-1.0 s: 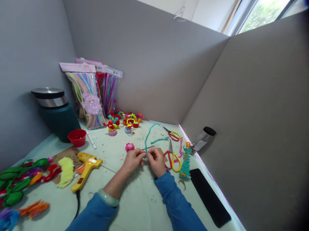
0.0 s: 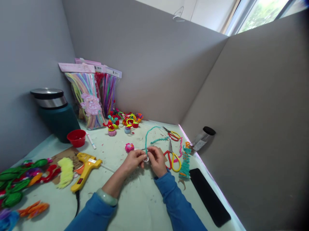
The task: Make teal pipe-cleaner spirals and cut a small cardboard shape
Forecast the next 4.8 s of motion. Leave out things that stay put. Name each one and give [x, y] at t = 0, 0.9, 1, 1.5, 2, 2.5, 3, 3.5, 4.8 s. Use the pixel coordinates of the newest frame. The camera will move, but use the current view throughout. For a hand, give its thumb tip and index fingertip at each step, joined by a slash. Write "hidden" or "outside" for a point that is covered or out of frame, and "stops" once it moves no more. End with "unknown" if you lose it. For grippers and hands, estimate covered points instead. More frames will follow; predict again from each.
long teal pipe cleaner: [147, 135] [149, 137] [147, 134] [149, 152] [147, 154] [148, 154] [147, 154] [147, 152] [155, 147]
left hand: [149, 155]/[146, 159] [148, 157]/[146, 162] [148, 157]/[146, 162] [148, 153]/[146, 157] [148, 155]/[147, 157] [148, 156]/[146, 155] [148, 155]/[145, 155] [146, 153]/[144, 152] [143, 149]/[142, 150]
right hand: [150, 153]/[148, 149] [149, 152]/[148, 153] [151, 151]/[149, 150] [150, 153]/[148, 153] [150, 154]/[146, 152] [151, 153]/[148, 154] [151, 154]/[149, 156] [150, 154]/[147, 156] [168, 144]/[166, 142]

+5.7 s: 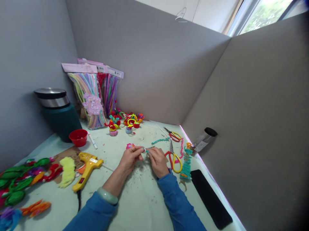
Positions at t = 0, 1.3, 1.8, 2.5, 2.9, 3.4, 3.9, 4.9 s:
long teal pipe cleaner: [147, 153] [145, 155] [143, 157] [140, 160] [136, 158] [130, 165] [134, 145] [141, 147]
right hand: [150, 154]/[145, 150] [147, 158]/[145, 155] [147, 157]/[143, 153] [142, 164]/[136, 164] [134, 173]/[129, 177] [123, 187]/[120, 185] [150, 153]/[148, 152] [148, 152]/[148, 154]

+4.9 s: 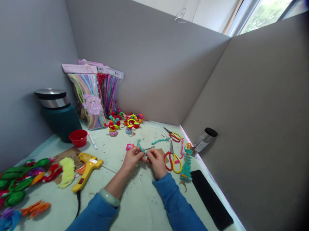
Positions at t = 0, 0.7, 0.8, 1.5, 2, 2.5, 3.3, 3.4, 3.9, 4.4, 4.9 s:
long teal pipe cleaner: [141, 147] [154, 141] [153, 140] [157, 141] [156, 144] [154, 147] [139, 140] [138, 140] [138, 141] [138, 142] [142, 144]
left hand: [145, 153]/[143, 152] [146, 154]/[146, 154] [147, 153]/[145, 153] [149, 155]/[148, 159] [149, 157]/[149, 154] [147, 157]/[149, 159] [146, 151]/[143, 153] [146, 151]/[142, 153] [146, 151]/[144, 153] stops
right hand: [148, 152]/[148, 154] [154, 150]/[153, 152] [153, 150]/[153, 152] [152, 151]/[153, 155] [151, 150]/[153, 155] [150, 152]/[151, 154] stops

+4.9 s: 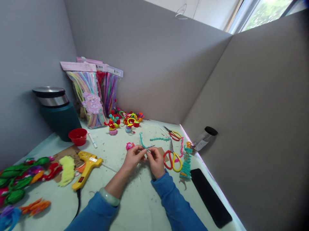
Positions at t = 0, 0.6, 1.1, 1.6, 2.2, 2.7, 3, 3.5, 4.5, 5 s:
long teal pipe cleaner: [142, 142] [140, 142] [141, 140] [142, 139] [144, 141] [147, 141] [150, 139] [151, 141] [150, 146] [163, 150]
left hand: [148, 150]/[145, 151] [146, 149]/[145, 152] [146, 149]/[143, 151] [147, 152]/[148, 148] [146, 151]/[148, 146] [146, 152]/[149, 146] [146, 156]/[151, 147] [147, 153]/[150, 148] [145, 150]/[145, 147] [145, 148]/[144, 148]
right hand: [148, 152]/[148, 152] [148, 152]/[147, 152] [147, 153]/[146, 153] [149, 151]/[149, 151] [150, 151]/[149, 151] [151, 152]/[149, 151] [152, 152]/[150, 152] [152, 152]/[150, 152] [150, 153]/[146, 151] [156, 147]/[153, 144]

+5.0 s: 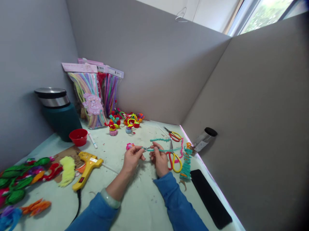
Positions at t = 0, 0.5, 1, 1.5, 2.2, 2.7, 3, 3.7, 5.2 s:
long teal pipe cleaner: [163, 151] [162, 144] [148, 151] [147, 152] [145, 153] [147, 155] [148, 155] [136, 151] [139, 143]
left hand: [146, 149]/[144, 149] [147, 151]/[146, 151] [145, 150]/[144, 150] [147, 151]/[147, 152] [144, 153]/[145, 154] [145, 156]/[147, 158] [144, 157]/[145, 159] [142, 155]/[145, 153] [142, 152]/[143, 153]
right hand: [156, 148]/[153, 145] [170, 144]/[167, 142] [152, 152]/[147, 149] [150, 154]/[145, 151] [148, 156]/[145, 152] [151, 155]/[148, 157] [153, 154]/[151, 154] [151, 153]/[149, 148] [150, 152]/[150, 150]

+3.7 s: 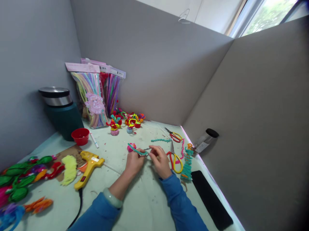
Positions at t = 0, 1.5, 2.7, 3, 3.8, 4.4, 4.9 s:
long teal pipe cleaner: [138, 151] [140, 143] [141, 143] [138, 145] [136, 147] [145, 140] [154, 143]
right hand: [152, 153]/[150, 148] [151, 152]/[151, 150] [149, 153]/[149, 156] [150, 152]/[149, 155] [151, 153]/[150, 150] [152, 154]/[148, 153] [151, 153]/[151, 156]

